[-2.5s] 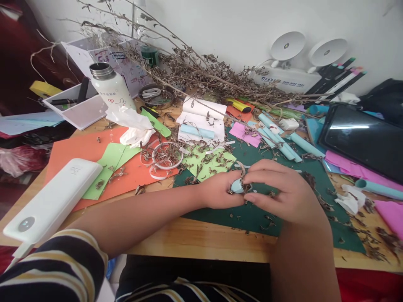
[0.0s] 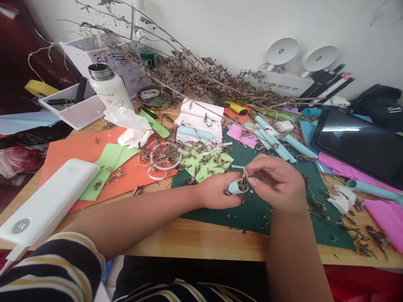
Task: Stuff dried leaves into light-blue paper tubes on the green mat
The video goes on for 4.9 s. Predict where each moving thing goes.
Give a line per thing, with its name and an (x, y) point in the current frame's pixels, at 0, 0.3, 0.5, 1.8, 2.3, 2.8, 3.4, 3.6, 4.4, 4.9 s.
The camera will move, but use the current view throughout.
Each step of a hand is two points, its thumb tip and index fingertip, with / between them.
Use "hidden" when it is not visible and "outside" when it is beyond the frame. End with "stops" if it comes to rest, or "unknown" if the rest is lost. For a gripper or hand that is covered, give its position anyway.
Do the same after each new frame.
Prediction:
small wad of dried brown leaves: (242, 184) (242, 185) (242, 186) hidden hidden (246, 191) (243, 190) stops
left hand: (239, 197)/(238, 192) (239, 198)/(239, 193) (239, 199)/(239, 193) (238, 203)/(242, 195) (241, 203)/(249, 194) (243, 202)/(238, 197) (240, 200)/(235, 194) (239, 199)/(238, 193) (239, 197)/(236, 191) (239, 200)/(242, 194)
right hand: (250, 178)/(246, 171) (251, 181)/(244, 179) (250, 183)/(243, 184) (245, 193)/(222, 180) (251, 220)/(240, 187) (267, 216)/(250, 195) (269, 202)/(246, 193) (264, 199)/(245, 185) (264, 200)/(242, 190) (256, 186)/(245, 185)

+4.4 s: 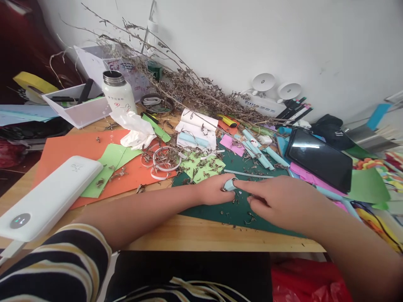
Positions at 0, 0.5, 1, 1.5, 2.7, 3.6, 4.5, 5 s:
light-blue paper tube: (229, 185) (231, 186) (231, 186) (230, 189) (230, 195) stops
pinch of dried brown leaves: (271, 200) (271, 200) (271, 200) (271, 200) (278, 198) (271, 198) (269, 190) (242, 191)
left hand: (231, 195)/(230, 190) (232, 197)/(235, 192) (231, 197)/(233, 191) (230, 198)/(229, 193) (234, 204)/(231, 201) stops
right hand: (252, 195)/(235, 188) (246, 184)/(238, 183) (241, 181)/(239, 186) (248, 198)/(231, 192) (281, 197)/(276, 196) (267, 200)/(268, 191) (265, 188)/(266, 185) (245, 196)/(244, 193)

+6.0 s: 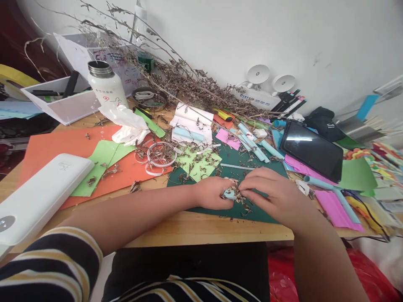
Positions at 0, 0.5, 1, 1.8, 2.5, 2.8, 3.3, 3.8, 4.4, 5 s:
pinch of dried brown leaves: (237, 194) (235, 190) (232, 188) (236, 184) (237, 189) (235, 185) (234, 186) (237, 198) (234, 184) (234, 184)
right hand: (244, 189)/(239, 192) (242, 197)/(238, 195) (239, 190)/(231, 188) (241, 187)/(239, 187) (249, 199)/(236, 192) (245, 191)/(236, 186) (240, 194)/(237, 189) (249, 204)/(241, 198) (239, 186)/(231, 175) (238, 192)/(230, 179)

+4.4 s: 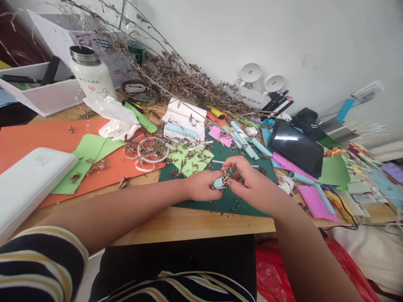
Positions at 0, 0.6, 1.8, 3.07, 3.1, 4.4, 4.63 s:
right hand: (230, 182)/(223, 171) (229, 188)/(221, 175) (230, 186)/(221, 179) (235, 186)/(223, 179) (234, 185)/(223, 179) (226, 181)/(226, 176) (229, 181)/(225, 181)

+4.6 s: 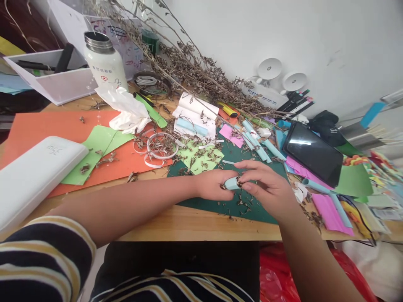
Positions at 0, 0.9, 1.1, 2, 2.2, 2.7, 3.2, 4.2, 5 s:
right hand: (243, 184)/(238, 183) (241, 187)/(233, 173) (241, 185)/(237, 174) (241, 181)/(231, 171) (238, 186)/(227, 173) (239, 179)/(235, 174) (245, 178)/(228, 175) (246, 178)/(242, 180) (255, 173)/(250, 172)

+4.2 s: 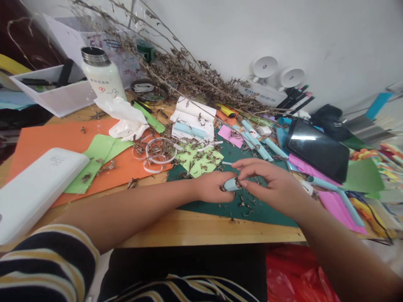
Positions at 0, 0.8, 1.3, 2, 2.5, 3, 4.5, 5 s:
long translucent white stick: (244, 166) (244, 166) (243, 165) hidden hidden hidden (369, 185) (339, 176)
left hand: (230, 196)/(230, 191) (231, 198)/(229, 192) (243, 185)/(229, 193) (239, 192)/(232, 197) (236, 182)/(229, 195) (235, 174)/(232, 194) (237, 174)/(233, 192) unknown
right hand: (244, 180)/(240, 182) (253, 174)/(248, 174) (248, 168)/(247, 166) unknown

